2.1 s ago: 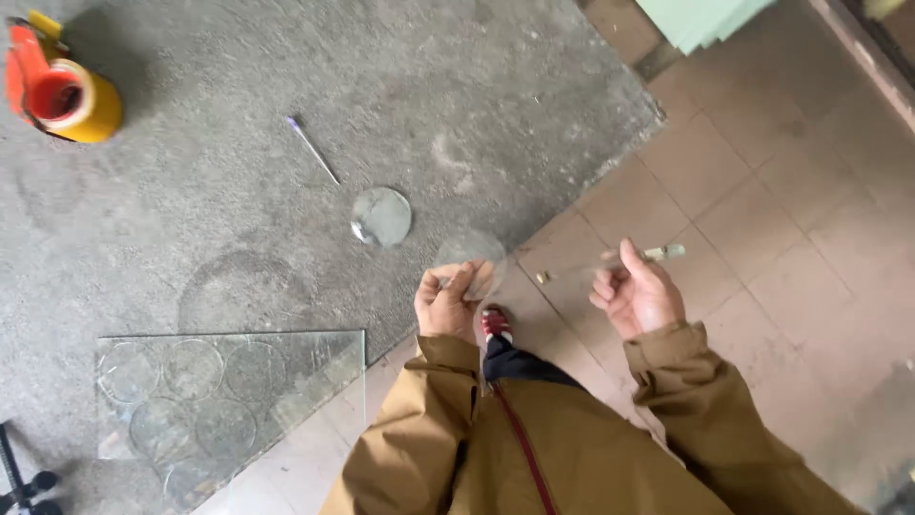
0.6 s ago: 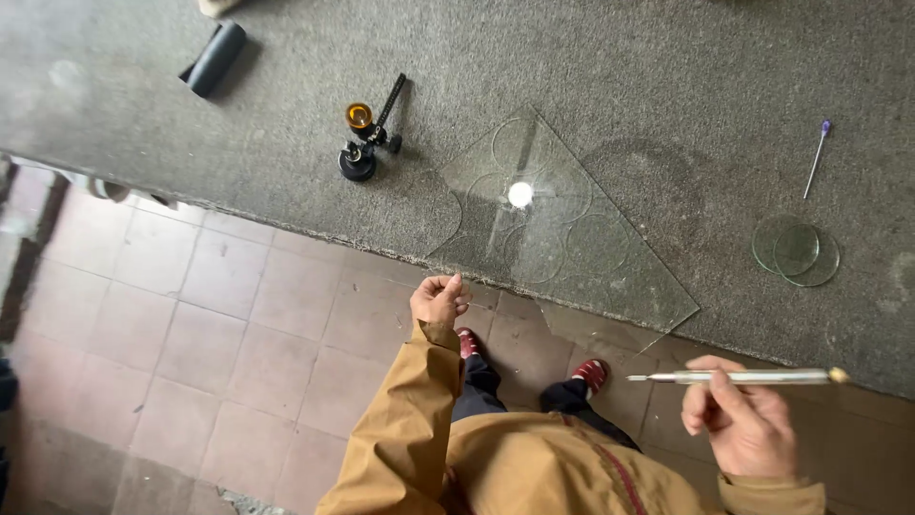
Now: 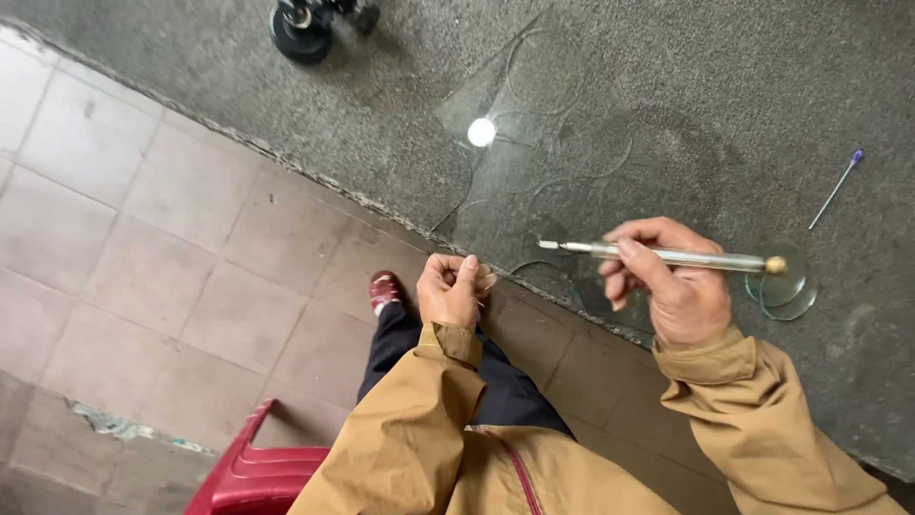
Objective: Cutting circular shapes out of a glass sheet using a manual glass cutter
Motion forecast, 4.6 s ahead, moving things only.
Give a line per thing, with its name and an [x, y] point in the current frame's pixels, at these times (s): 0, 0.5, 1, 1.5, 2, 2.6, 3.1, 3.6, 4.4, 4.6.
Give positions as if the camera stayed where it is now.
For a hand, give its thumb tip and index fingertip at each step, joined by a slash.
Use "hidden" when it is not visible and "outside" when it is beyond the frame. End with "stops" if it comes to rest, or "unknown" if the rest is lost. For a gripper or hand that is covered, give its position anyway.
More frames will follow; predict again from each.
pen-style glass cutter with brass end: [666, 256] [640, 279] [625, 280] [606, 282] [596, 285] [607, 316] [532, 225] [551, 234] [613, 363] [559, 393]
glass sheet scored with circles: [550, 186] [564, 182] [570, 177] [560, 171] [558, 171] [559, 169] [553, 187] [556, 185] [553, 215] [554, 220]
left hand: [472, 255]/[469, 266] [476, 251]/[470, 266] [481, 250]/[474, 268] [485, 250]/[479, 266] [486, 249]/[481, 265] [481, 252]/[475, 272] [484, 265]/[482, 271] [481, 263]/[482, 265] [460, 286]/[460, 291] [455, 303]/[454, 308]
right hand: [620, 239]/[611, 243] [594, 263]/[592, 265] [576, 266]/[577, 260] [566, 258]/[569, 261] [558, 255]/[571, 270] [570, 291]/[582, 303] [489, 221]/[502, 225] [505, 227]/[526, 231] [592, 367]/[580, 388] [566, 401]/[555, 410]

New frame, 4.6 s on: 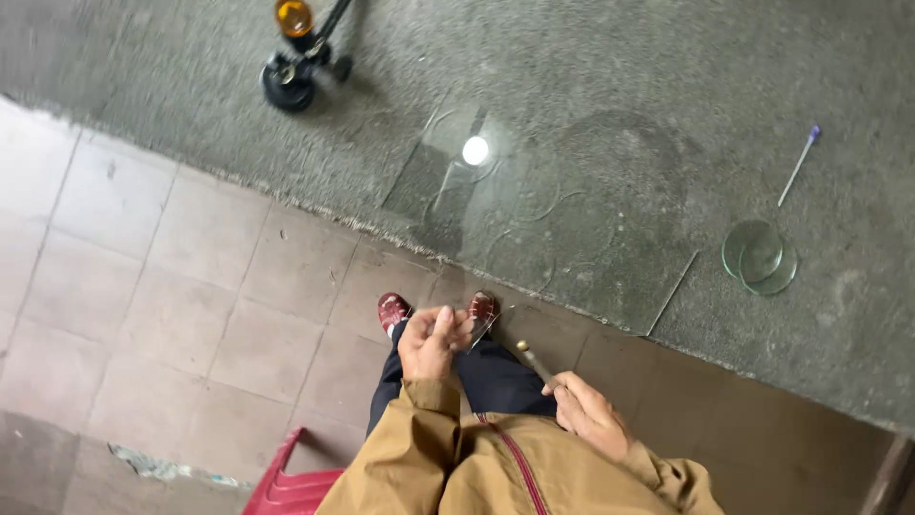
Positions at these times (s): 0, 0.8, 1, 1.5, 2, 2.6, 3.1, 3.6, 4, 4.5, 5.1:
pen-style glass cutter with brass end: [550, 381] [516, 350] [512, 350] [456, 305] [454, 305] [531, 410] [733, 451] [824, 496] outside outside outside
glass sheet scored with circles: [526, 222] [531, 236] [529, 240] [543, 243] [543, 251] [551, 236] stops
clear glass disc: hidden hidden hidden hidden hidden [471, 346] [643, 409] [715, 406] [772, 441] [830, 469] [797, 420]
left hand: [446, 308]/[446, 312] [444, 304]/[443, 308] [441, 307]/[440, 310] [444, 307]/[442, 312] [442, 308]/[441, 316] [461, 353]/[461, 352] [634, 424]/[628, 408] [713, 410]/[705, 406] [770, 444]/[758, 439] [820, 479]/[815, 470] [805, 418]/[790, 401]
right hand: [557, 387]/[548, 398] [518, 343]/[511, 345] [513, 343]/[506, 342] [465, 314]/[457, 307] [462, 312]/[453, 306] [522, 421]/[525, 428] [689, 440]/[679, 441] [831, 510]/[814, 496] outside outside outside

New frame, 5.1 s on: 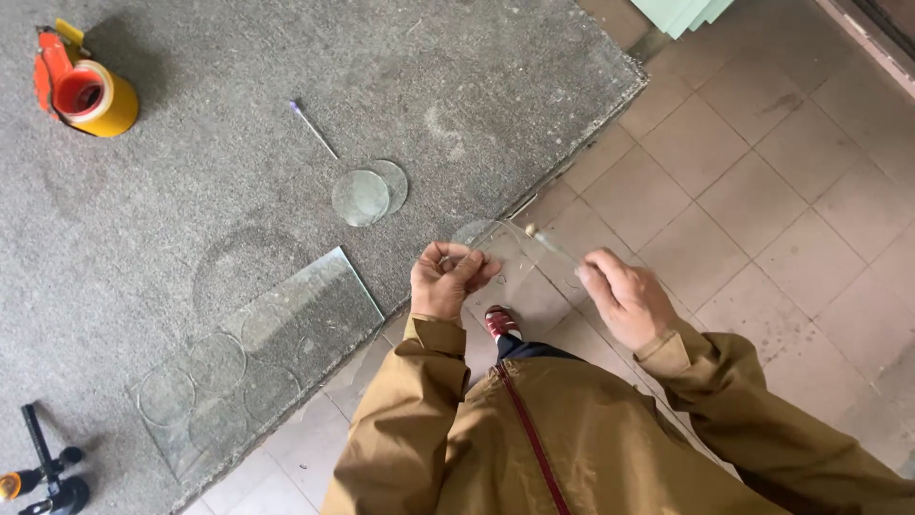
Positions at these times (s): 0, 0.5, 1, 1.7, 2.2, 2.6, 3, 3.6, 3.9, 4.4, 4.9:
pen-style glass cutter with brass end: [578, 267] [590, 262] [581, 254] [562, 258] [549, 247] [546, 232] [549, 230] [550, 243] [550, 243] [541, 249] [594, 260]
clear glass disc: [483, 255] [493, 247] [482, 243] [467, 233] [463, 227] [468, 229] [470, 231] [471, 247] [466, 246] [464, 245] [451, 252]
left hand: [480, 250]/[468, 250] [489, 247]/[479, 254] [478, 243]/[469, 252] [466, 237]/[452, 253] [464, 240]/[450, 256] [470, 239]/[457, 253] [473, 243]/[460, 256] [453, 251]/[444, 253] [461, 251]/[453, 252] [454, 253]/[447, 255] [440, 254]/[434, 256]
right hand: [580, 272]/[580, 267] [593, 276]/[598, 268] [587, 268]/[590, 259] [563, 273]/[566, 263] [562, 266]/[565, 253] [552, 245]/[556, 234] [553, 251]/[555, 238] [554, 252]/[557, 239] [552, 258]/[553, 246] [545, 269]/[548, 254] [605, 260]/[577, 249]

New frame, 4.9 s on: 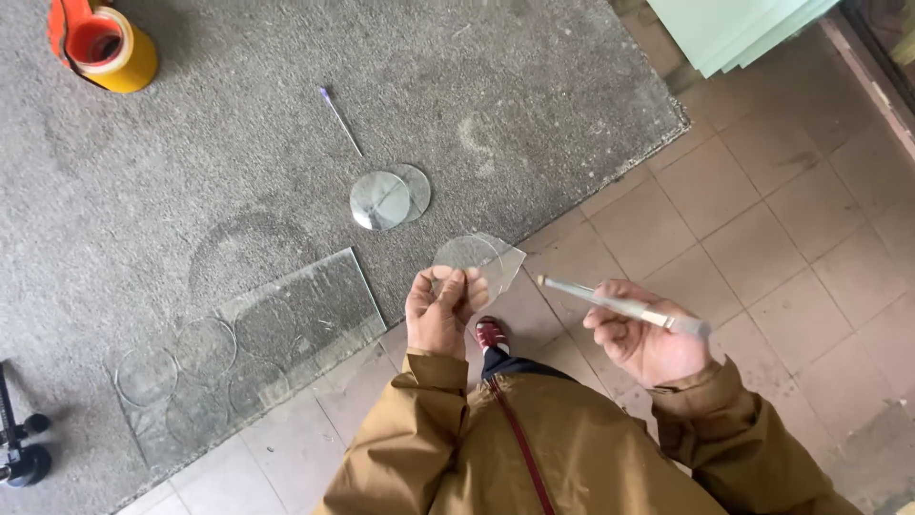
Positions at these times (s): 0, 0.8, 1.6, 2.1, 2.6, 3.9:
pen-style glass cutter with brass end: [619, 305] [591, 277] [592, 278] [605, 269] [608, 255] [475, 136]
clear glass disc: [469, 269] [476, 285] [482, 287] [485, 284] [482, 277] hidden
left hand: [458, 269]/[451, 270] [471, 281]/[460, 282] [474, 279]/[462, 280] stops
right hand: [629, 306]/[601, 289] [598, 265]/[577, 263] [605, 264]/[581, 264] [622, 254]/[598, 256] [625, 247]/[603, 250] [431, 30]/[450, 27]

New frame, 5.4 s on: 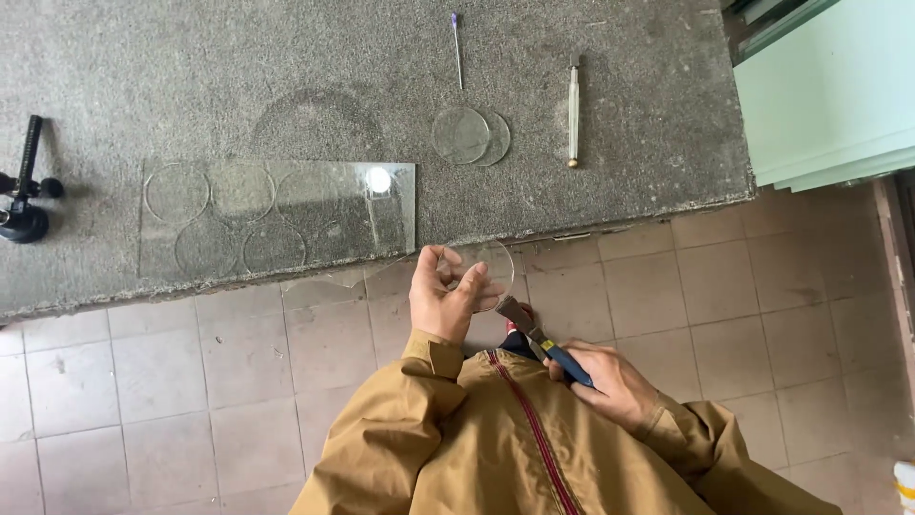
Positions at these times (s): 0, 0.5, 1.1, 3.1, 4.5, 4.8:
pen-style glass cutter with brass end: [573, 113] [573, 113] [573, 113] [573, 113] [482, 206] [478, 190]
glass sheet scored with circles: [274, 223] [274, 223] [274, 223] [274, 223] [299, 227] [267, 239]
clear glass disc: [480, 275] [482, 278] [490, 279] [467, 126] stops
blue-handled pliers: [545, 343] [545, 352] [551, 353] hidden [473, 140] [473, 140]
left hand: [479, 263]/[458, 265] [483, 274]/[460, 273] [490, 271]/[468, 271] [458, 126]/[424, 114] [309, 282]/[308, 290] [254, 286]/[259, 302]
right hand: [570, 378]/[552, 371] [563, 384]/[567, 387] [578, 391]/[569, 393] [593, 118]/[609, 92] [463, 205]/[470, 214] [458, 189]/[457, 194]

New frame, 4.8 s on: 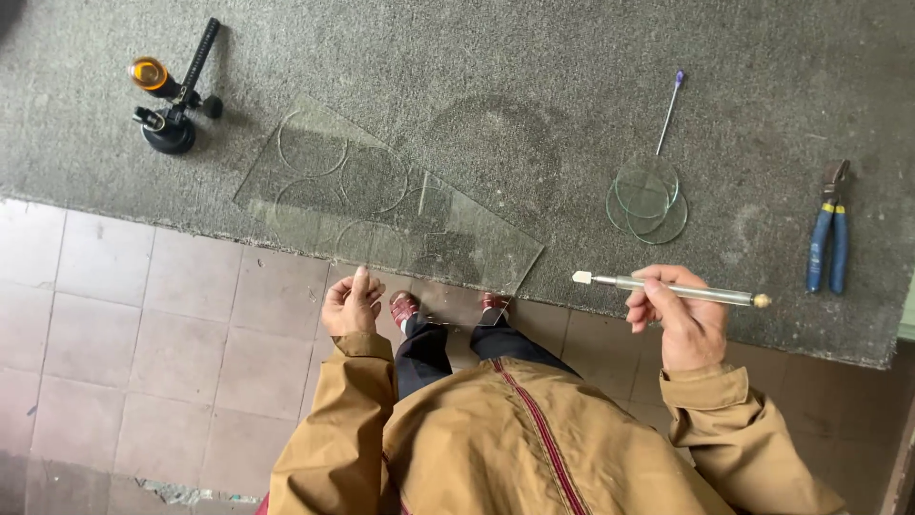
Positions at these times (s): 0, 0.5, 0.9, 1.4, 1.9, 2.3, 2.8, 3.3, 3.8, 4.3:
pen-style glass cutter with brass end: [672, 289] [671, 252] [614, 220] [410, 174] [499, 195] [498, 190] [481, 206] [463, 211] [454, 232] [446, 247]
glass sheet scored with circles: [386, 215] [390, 215] [374, 233] [364, 234] [436, 175] [423, 164] [430, 155] [409, 154] stops
left hand: [367, 264]/[361, 276] [441, 295]/[434, 303] [382, 320]/[377, 325] [357, 328]/[357, 328] [251, 283]/[304, 273] [378, 276]/[381, 282] [372, 268]/[374, 276] [380, 265]/[383, 272] stops
right hand: [652, 279]/[641, 278] [644, 248]/[642, 253] [586, 212]/[577, 229] [390, 202]/[397, 200] [459, 188]/[470, 193] [453, 187]/[465, 194] [435, 212]/[432, 217] [414, 234]/[415, 225] [403, 241]/[410, 240] [394, 248]/[413, 255]

